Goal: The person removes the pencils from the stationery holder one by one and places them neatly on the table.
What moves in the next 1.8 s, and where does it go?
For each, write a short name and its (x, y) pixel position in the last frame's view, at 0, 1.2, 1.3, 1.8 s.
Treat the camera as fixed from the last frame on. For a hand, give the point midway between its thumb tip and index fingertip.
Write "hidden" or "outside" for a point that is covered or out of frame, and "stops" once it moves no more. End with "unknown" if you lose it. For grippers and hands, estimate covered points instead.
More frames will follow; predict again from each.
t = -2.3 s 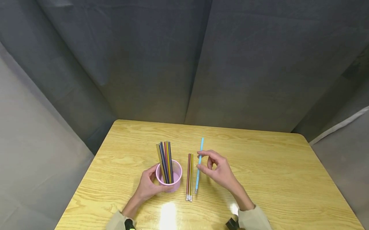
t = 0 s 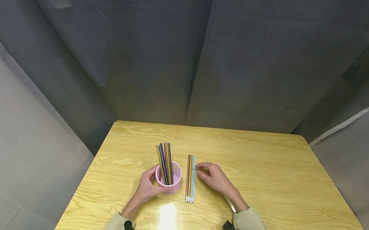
right hand: (204, 168) (195, 167) (194, 166) unknown

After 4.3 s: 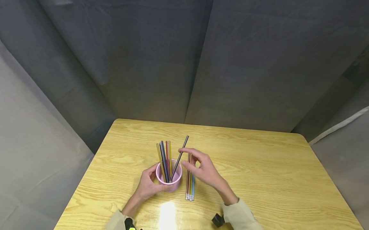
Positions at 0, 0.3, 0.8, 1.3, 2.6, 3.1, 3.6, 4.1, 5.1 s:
dark navy pencil: (179, 158) (181, 158) (186, 155) (191, 156) (202, 166) (201, 169) (200, 169) (201, 174) (198, 176)
right hand: (189, 155) (191, 154) (195, 151) (199, 150) (208, 158) (207, 160) (208, 161) (206, 164) (204, 167)

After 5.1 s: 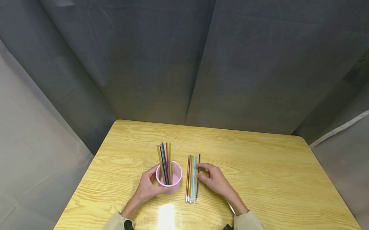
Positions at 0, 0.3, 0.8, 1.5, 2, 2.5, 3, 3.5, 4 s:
right hand: (204, 168) (205, 169) (203, 168) (192, 165) (183, 163) (180, 163) (181, 162) (181, 162) (184, 160)

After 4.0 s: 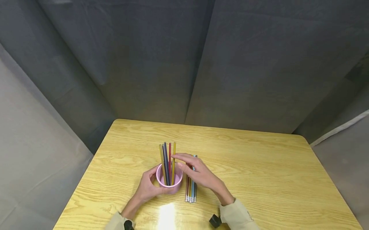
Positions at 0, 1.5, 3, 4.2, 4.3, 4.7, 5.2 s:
yellow pencil: (174, 164) (187, 158) (204, 170) (201, 177) (201, 177) (200, 179) (198, 179)
right hand: (184, 160) (195, 152) (210, 162) (207, 171) (207, 172) (205, 172) (204, 171)

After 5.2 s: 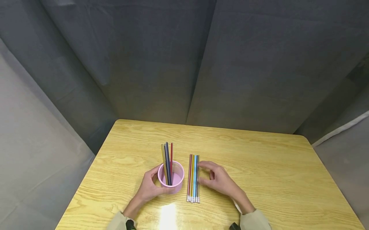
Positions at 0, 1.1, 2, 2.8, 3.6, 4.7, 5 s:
red pencil: (171, 163) (171, 163) (171, 163) (174, 164) (180, 159) (191, 156) (194, 159)
right hand: (205, 171) (187, 166) (181, 165) (183, 164) (189, 158) (199, 152) (201, 154)

